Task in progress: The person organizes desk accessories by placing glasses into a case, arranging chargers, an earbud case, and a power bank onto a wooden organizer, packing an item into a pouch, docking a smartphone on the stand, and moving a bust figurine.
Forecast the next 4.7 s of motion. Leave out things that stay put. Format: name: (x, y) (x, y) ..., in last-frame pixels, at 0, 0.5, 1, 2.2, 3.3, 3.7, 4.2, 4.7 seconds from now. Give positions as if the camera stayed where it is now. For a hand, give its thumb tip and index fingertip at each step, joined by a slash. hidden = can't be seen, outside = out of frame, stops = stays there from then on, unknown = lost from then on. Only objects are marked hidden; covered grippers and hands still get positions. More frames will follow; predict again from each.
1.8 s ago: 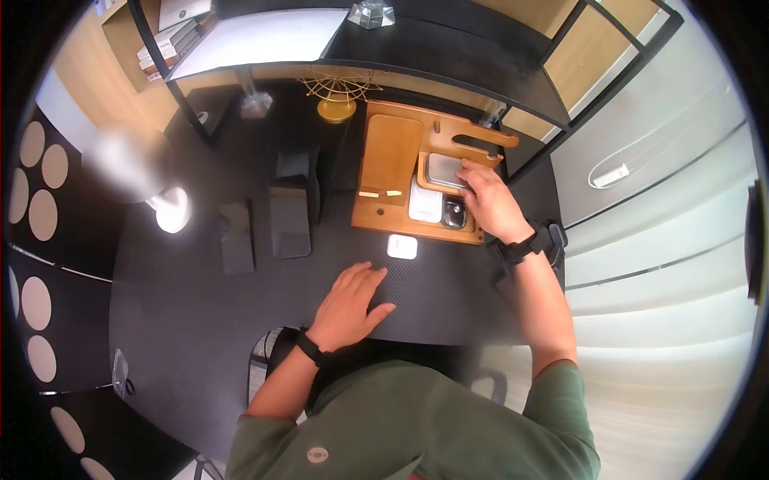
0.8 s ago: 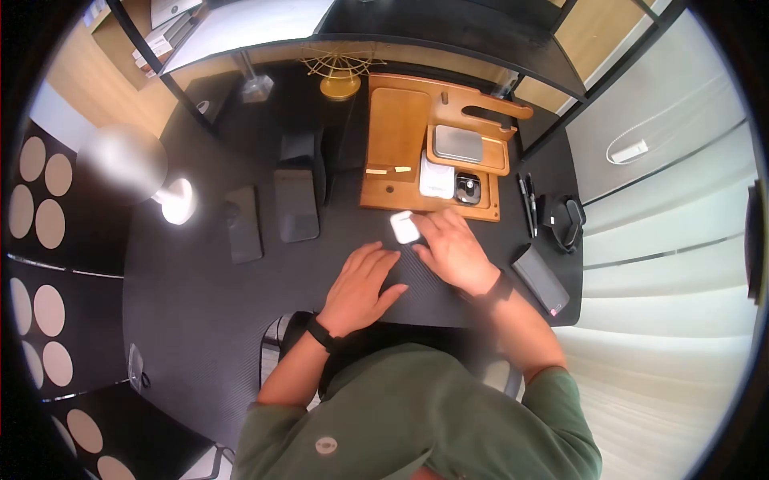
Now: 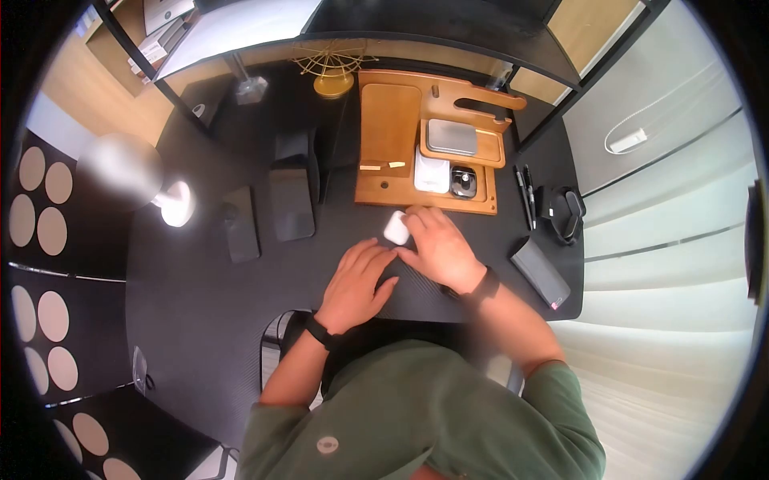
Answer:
white earbud case: (396, 228) (474, 183) (488, 141) (495, 148) stops
dark gray power bank with pink tag: (541, 272) (541, 272) (541, 272) (541, 272) (534, 245) (530, 246) (526, 199) (525, 185)
right hand: (401, 250)/(405, 220) (475, 204)/(483, 178) (494, 163)/(493, 141) (533, 225)/(540, 215) (515, 264)/(542, 238) (517, 294)/(530, 257) (512, 235)/(518, 205) (510, 224)/(500, 202)

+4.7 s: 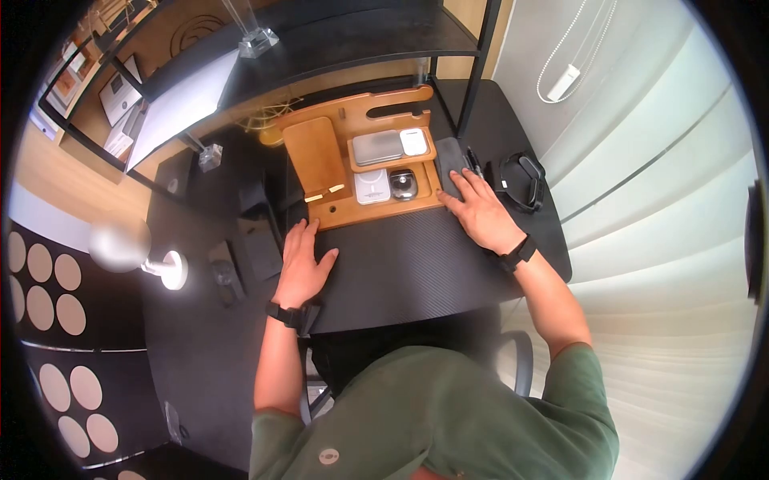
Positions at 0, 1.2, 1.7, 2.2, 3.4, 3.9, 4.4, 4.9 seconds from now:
right hand: (460, 209)/(443, 191) (454, 210)/(441, 194) (447, 213)/(440, 195) (448, 213)/(441, 194) (494, 211)/(477, 180) (484, 213)/(476, 180) unknown

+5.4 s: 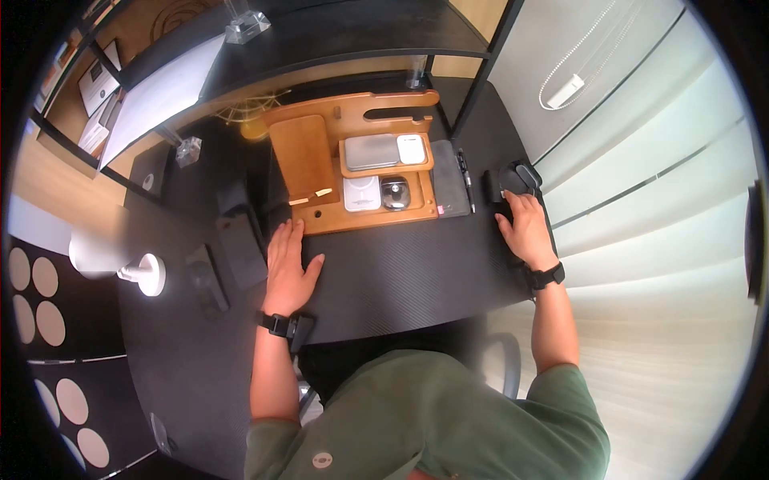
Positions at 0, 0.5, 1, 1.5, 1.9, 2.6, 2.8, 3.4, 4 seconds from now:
black strap with white tag: (512, 184) (513, 183) (467, 119) (424, 95) (429, 101) stops
glossy black phone with rounded corners: (242, 250) (242, 250) (242, 250) (242, 250) (242, 250) (242, 250) (242, 250) (245, 252) (289, 281)
right hand: (501, 216)/(506, 191) (511, 205)/(514, 196) (483, 129)/(474, 130) (432, 112)/(429, 115) (439, 118)/(438, 114) (467, 202)/(465, 192) (443, 264)/(441, 255) (430, 275)/(428, 268) (424, 276)/(422, 270)

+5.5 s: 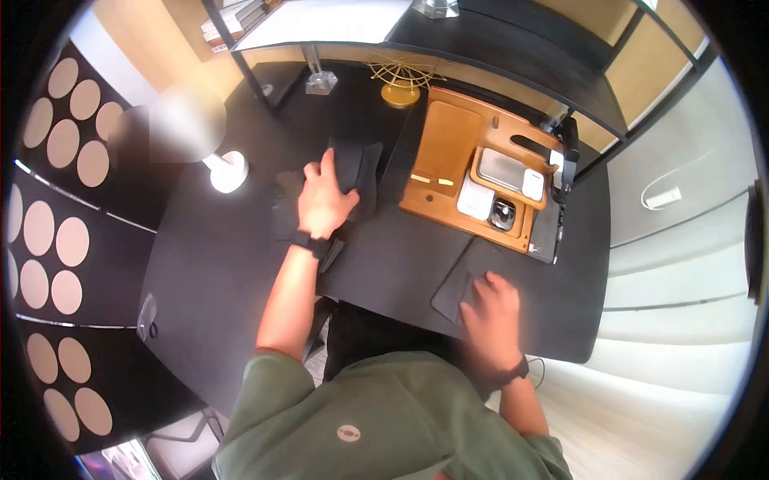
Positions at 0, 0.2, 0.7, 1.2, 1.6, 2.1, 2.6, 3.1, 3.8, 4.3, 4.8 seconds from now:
glossy black phone with rounded corners: (466, 280) (467, 282) (470, 281) (471, 296) (480, 297) (497, 290) (468, 289) (470, 285) (469, 281) hidden hidden
black leather pouch: (353, 174) (355, 205) (401, 256) (409, 264) (414, 262) (417, 264) (425, 277) (435, 279) (442, 287) (442, 286) (432, 280)
left hand: (352, 194)/(327, 150) (352, 231)/(336, 180) (389, 286)/(386, 234) (409, 283)/(405, 236) (406, 280)/(416, 247) (406, 279)/(415, 244) (421, 292)/(413, 242) (442, 300)/(419, 241) (433, 280)/(435, 258) (432, 277)/(436, 260) (419, 269)/(424, 253)
right hand: (465, 309)/(478, 284) (467, 305)/(492, 278) (458, 312)/(496, 271) (458, 327)/(498, 286) (474, 333)/(510, 293) (491, 306)/(496, 292) (470, 302)/(477, 303) (464, 303)/(468, 300) (462, 305)/(461, 293) (456, 316)/(459, 298) (516, 315)/(513, 318)

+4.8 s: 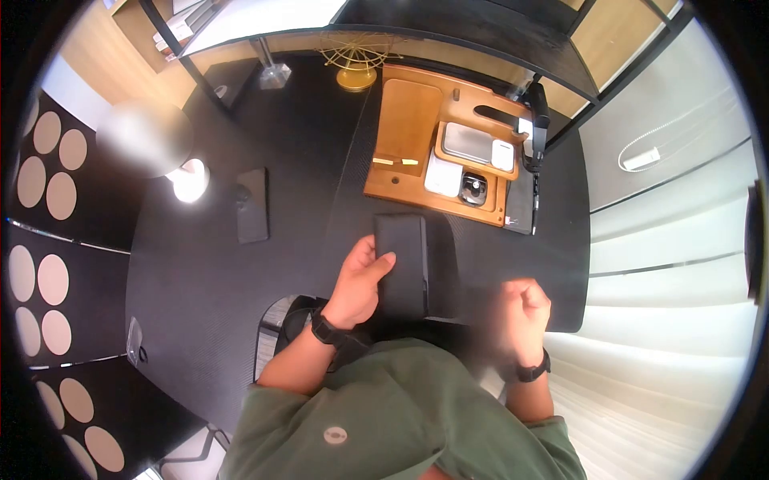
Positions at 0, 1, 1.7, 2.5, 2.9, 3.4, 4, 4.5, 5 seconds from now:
black leather pouch: (406, 265) (437, 274) (426, 280) (437, 283) (436, 283) (435, 285) (431, 286) (330, 242) (325, 225)
left hand: (391, 256)/(395, 238) (430, 280)/(430, 255) (423, 280)/(415, 250) (428, 301)/(435, 253) (422, 291)/(433, 252) (417, 290)/(433, 254) (417, 295)/(429, 256) (321, 241)/(308, 209) (326, 277)/(314, 224)
right hand: (499, 292)/(497, 295) (432, 303)/(447, 282) (450, 324)/(443, 292) (439, 301)/(447, 304) (437, 300)/(446, 299) (439, 303)/(448, 294) (443, 302)/(446, 292) (439, 302)/(435, 291) (431, 304)/(429, 300)

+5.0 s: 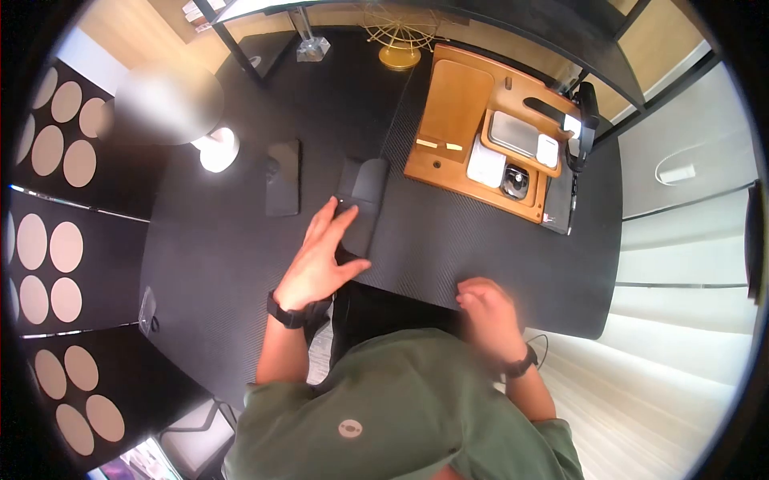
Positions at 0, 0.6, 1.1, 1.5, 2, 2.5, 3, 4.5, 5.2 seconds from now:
black leather pouch: (362, 204) (394, 137) (395, 132) (396, 131) (389, 132) stops
black smartphone with round camera: (282, 178) (282, 178) (282, 178) (282, 178) (284, 169) (276, 163) (286, 164) (432, 96) (440, 97)
left hand: (358, 259)/(350, 203) (396, 178)/(391, 133) (399, 177)/(393, 136) (399, 177)/(392, 136) (299, 181)/(277, 181) (293, 180)/(264, 166) (296, 175)/(266, 158) (425, 99)/(425, 77) (435, 107)/(424, 96)

